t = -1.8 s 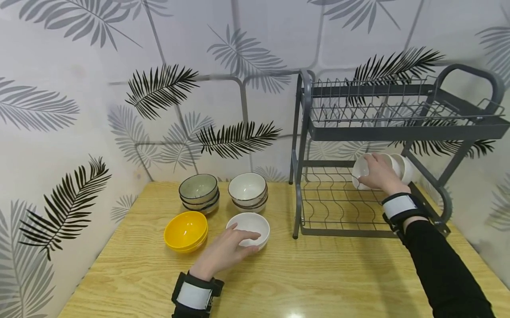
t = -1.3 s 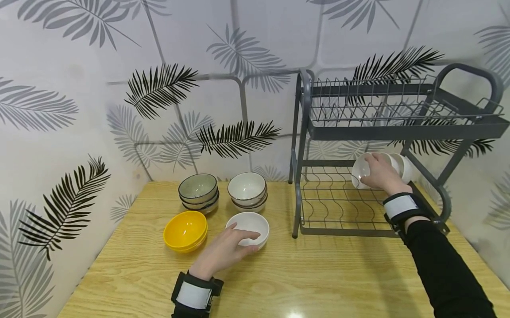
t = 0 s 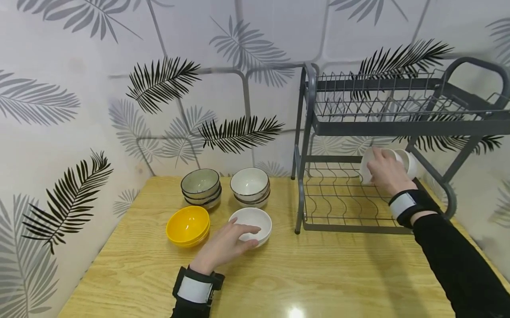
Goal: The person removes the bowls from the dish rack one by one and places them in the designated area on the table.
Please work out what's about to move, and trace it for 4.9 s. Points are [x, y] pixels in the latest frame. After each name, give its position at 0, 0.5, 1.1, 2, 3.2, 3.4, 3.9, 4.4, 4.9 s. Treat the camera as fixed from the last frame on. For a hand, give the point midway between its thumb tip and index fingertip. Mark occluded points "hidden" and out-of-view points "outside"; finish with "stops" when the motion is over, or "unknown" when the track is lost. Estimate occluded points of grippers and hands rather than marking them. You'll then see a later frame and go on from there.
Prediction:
white bowl: [370, 165] [366, 155] [332, 189] [261, 215] [253, 220] stops
left hand: [261, 230] [261, 230] [272, 219] [266, 233] [259, 234] [259, 235] [262, 232] [263, 229] [262, 228]
right hand: [365, 175] [365, 167] [338, 206] [307, 209] [314, 202] [314, 202] [317, 200] [343, 185] [360, 176]

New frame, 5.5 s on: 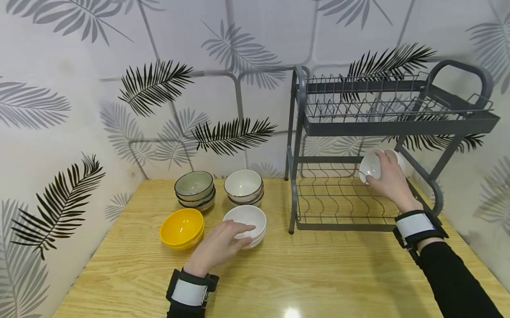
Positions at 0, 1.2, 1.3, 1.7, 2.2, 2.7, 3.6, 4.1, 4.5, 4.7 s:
white bowl: [375, 166] [372, 167] [372, 167] [374, 165] [371, 159] [360, 161] [334, 190] [300, 221] [290, 233] [289, 233]
right hand: [364, 163] [356, 166] [355, 166] [354, 164] [357, 156] [350, 158] [329, 183] [296, 210] [285, 221] [284, 222]

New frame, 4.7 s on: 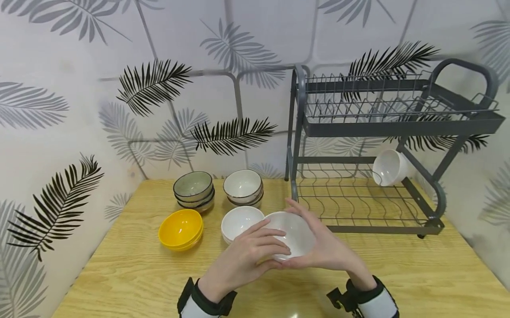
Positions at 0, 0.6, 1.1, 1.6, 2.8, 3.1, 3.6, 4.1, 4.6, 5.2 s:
white bowl: [288, 235] [268, 225] [250, 220] [242, 220] stops
left hand: [285, 255] [271, 245] [259, 237] [254, 233] [255, 234] [255, 234] [257, 228] [258, 224] stops
right hand: [284, 224] [286, 216] [289, 212] [290, 211] [292, 208] [292, 208] [307, 197] [348, 172] [382, 159] [380, 158]

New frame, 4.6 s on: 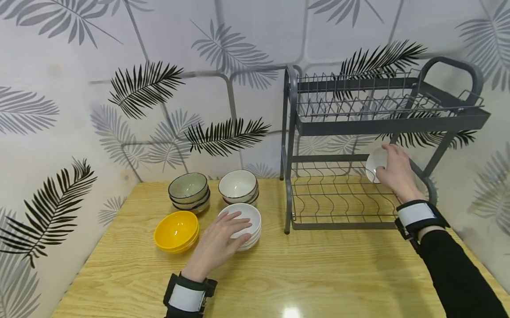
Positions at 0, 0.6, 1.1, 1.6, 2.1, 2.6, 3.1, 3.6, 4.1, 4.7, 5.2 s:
white bowl: [380, 165] [377, 165] [375, 163] [372, 163] [378, 160] [366, 156] [340, 193] [297, 228] [293, 230] [254, 211] [238, 219]
right hand: [375, 156] [372, 156] [364, 154] [358, 155] [366, 149] [372, 141] [350, 171] [300, 199] [297, 200] [302, 196] [304, 195]

